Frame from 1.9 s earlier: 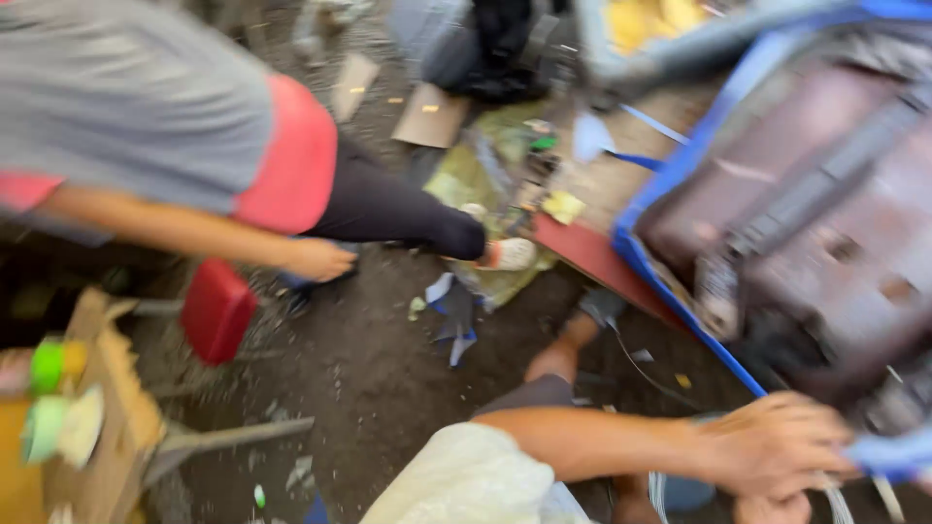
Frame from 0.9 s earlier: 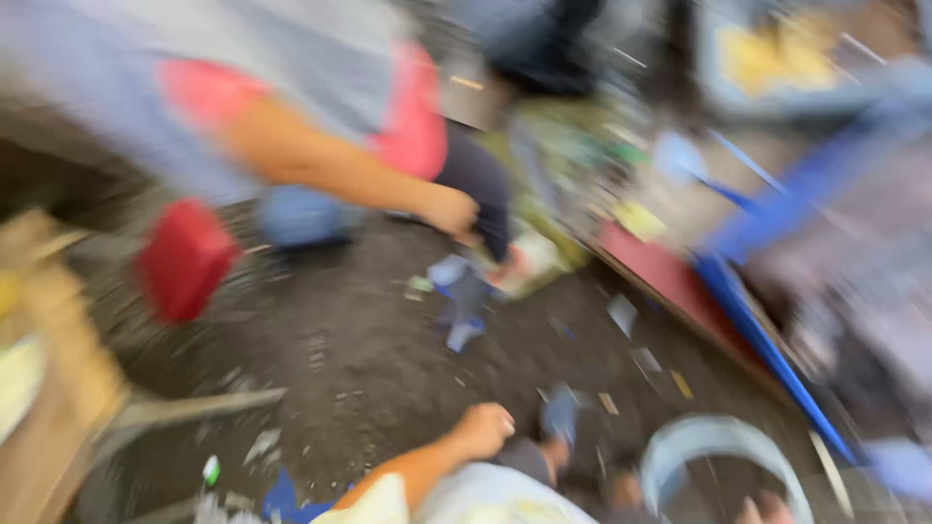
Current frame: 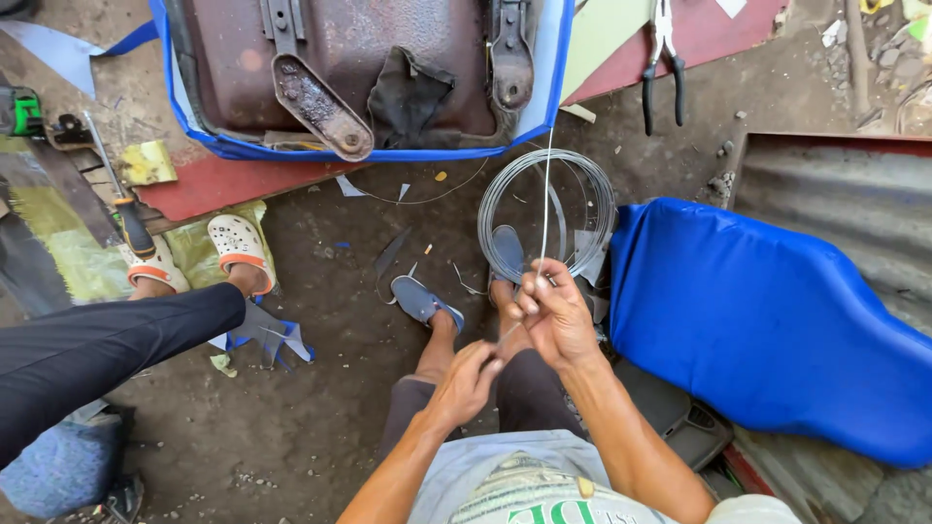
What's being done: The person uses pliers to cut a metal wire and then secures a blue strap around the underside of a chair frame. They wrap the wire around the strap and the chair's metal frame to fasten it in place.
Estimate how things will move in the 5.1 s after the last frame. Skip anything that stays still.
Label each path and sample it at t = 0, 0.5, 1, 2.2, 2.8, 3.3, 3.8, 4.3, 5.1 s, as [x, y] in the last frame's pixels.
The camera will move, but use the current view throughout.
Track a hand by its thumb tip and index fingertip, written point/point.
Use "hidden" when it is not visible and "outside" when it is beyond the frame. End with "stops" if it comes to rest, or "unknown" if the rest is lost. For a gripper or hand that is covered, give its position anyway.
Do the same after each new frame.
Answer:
length of silver metal wire: [545, 240] [624, 312] [528, 213] [514, 223] [526, 211] [539, 199] [603, 222] [568, 222] [581, 213]
blue vinyl seat cover: [422, 154] [422, 154] [422, 154] [556, 50] [562, 58] [563, 49] [575, 45] stops
left hand: [500, 363]/[502, 360] [519, 408]/[526, 402] [447, 336]/[449, 321] [553, 131]/[558, 137] [561, 146]/[553, 150] [526, 118]/[547, 150] [540, 117]/[546, 144] [538, 111]/[548, 133] [550, 106]/[553, 121]
right hand: [533, 281]/[535, 266] [649, 231]/[634, 224] [519, 252]/[517, 237] [513, 228]/[514, 218] [552, 153]/[546, 150] [526, 224]/[523, 219] [539, 203]/[537, 198] [522, 194]/[524, 193] [534, 202]/[530, 196]

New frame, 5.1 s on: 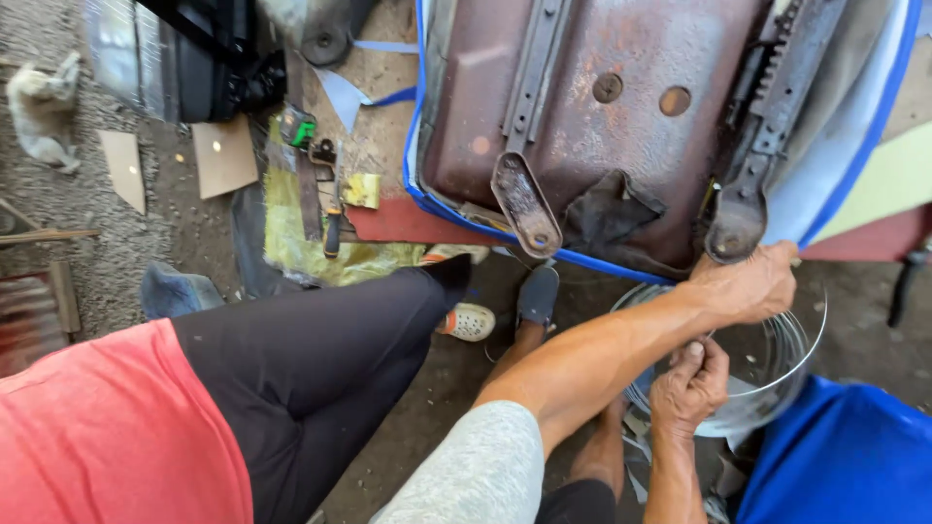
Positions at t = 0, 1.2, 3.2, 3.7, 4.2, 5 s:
length of silver metal wire: [765, 387] [820, 394] hidden hidden [775, 369] [804, 394]
blue vinyl seat cover: [815, 201] [837, 217] outside outside [771, 189] [790, 220]
left hand: [760, 250]/[758, 266] [780, 265]/[779, 271] outside unknown
right hand: [705, 350]/[702, 340] [727, 323]/[727, 315] unknown

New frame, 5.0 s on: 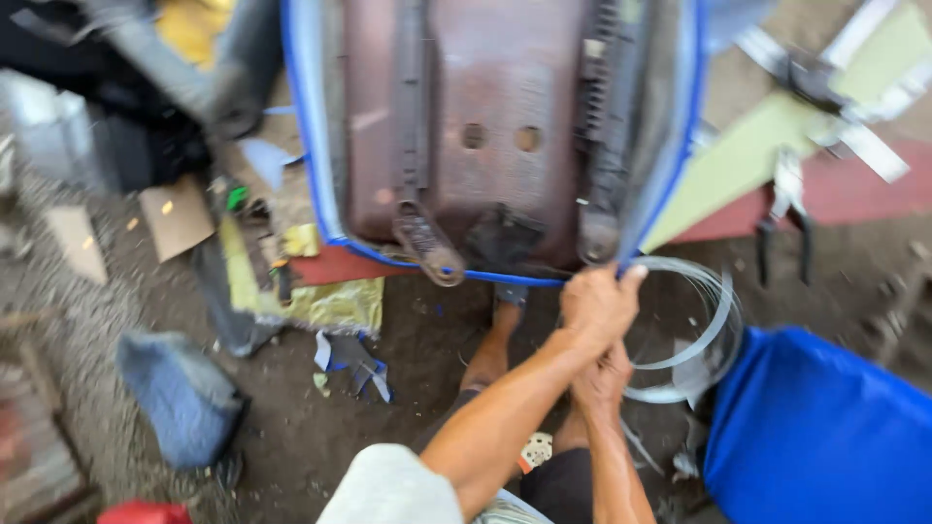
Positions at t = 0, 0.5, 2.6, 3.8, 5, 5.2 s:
length of silver metal wire: [699, 346] [661, 357] [687, 345] [694, 352] [659, 333] [650, 274]
blue vinyl seat cover: [652, 204] [673, 200] [658, 207] [659, 211] [662, 199] [651, 197]
left hand: [638, 272]/[620, 277] [623, 267]/[632, 264] [609, 251]/[618, 265] [660, 272]/[639, 280] [641, 272]/[637, 282] [640, 269]/[633, 280]
right hand: [586, 339]/[588, 341] [587, 357]/[588, 364] [644, 302]/[648, 303] [633, 327]/[629, 321] [625, 322]/[626, 315] [627, 290]/[639, 292]

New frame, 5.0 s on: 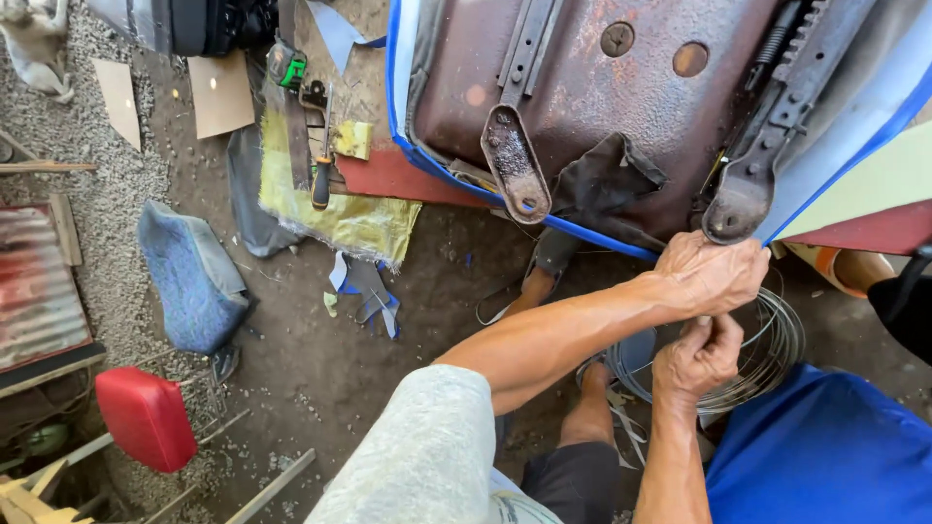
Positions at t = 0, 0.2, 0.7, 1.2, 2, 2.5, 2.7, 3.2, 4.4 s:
length of silver metal wire: [750, 342] [771, 270] [763, 351] [754, 290] hidden hidden hidden hidden hidden
blue vinyl seat cover: [815, 182] [807, 175] [806, 179] [806, 153] [803, 161] [375, 105] [385, 58] [358, 74] [356, 74]
left hand: [746, 267]/[736, 278] [751, 262]/[735, 274] [772, 260]/[745, 268] [763, 260]/[738, 267] [741, 261]/[726, 274] [431, 158]/[413, 161] [414, 114]/[399, 101] [384, 119]/[390, 109] [393, 121]/[396, 117]
right hand: [712, 319]/[711, 312] [737, 282]/[743, 288] [715, 322]/[710, 314] [736, 280]/[747, 277] [743, 273]/[723, 283] [751, 306]/[772, 281] [768, 237]/[783, 212] [375, 68]/[389, 49] [376, 66]/[387, 61]

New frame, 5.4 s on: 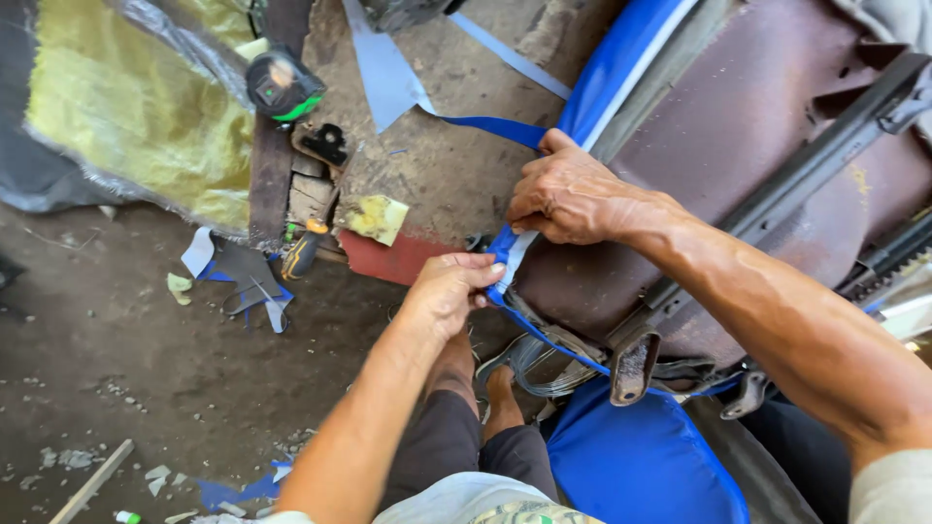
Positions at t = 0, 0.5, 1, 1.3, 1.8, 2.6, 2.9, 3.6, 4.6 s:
left hand: [508, 269]/[500, 259] [513, 259]/[515, 259] [515, 245]/[519, 246] [518, 240]/[519, 236] [505, 291]/[478, 260] [499, 280]/[488, 265] [493, 282]/[489, 264] [493, 274]/[506, 269] [505, 268]/[511, 267]

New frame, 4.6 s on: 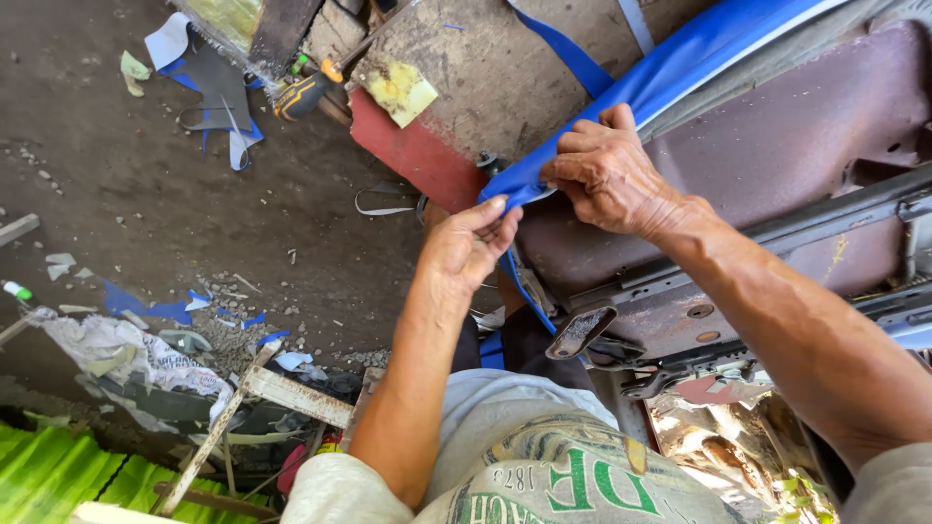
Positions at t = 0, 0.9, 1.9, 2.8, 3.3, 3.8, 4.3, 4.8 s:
left hand: [500, 201]/[505, 203] [512, 210]/[509, 206] [493, 208]/[505, 194] [491, 218]/[492, 199] [496, 212]/[495, 200] [502, 206]/[501, 200] [500, 214]/[500, 192] [486, 205]/[480, 192]
right hand: [537, 180]/[550, 186] [532, 180]/[546, 184] [538, 180]/[537, 186] [533, 178]/[531, 177] [532, 174]/[529, 174] [536, 182]/[533, 183] [533, 176]/[528, 175] [538, 167]/[525, 170]

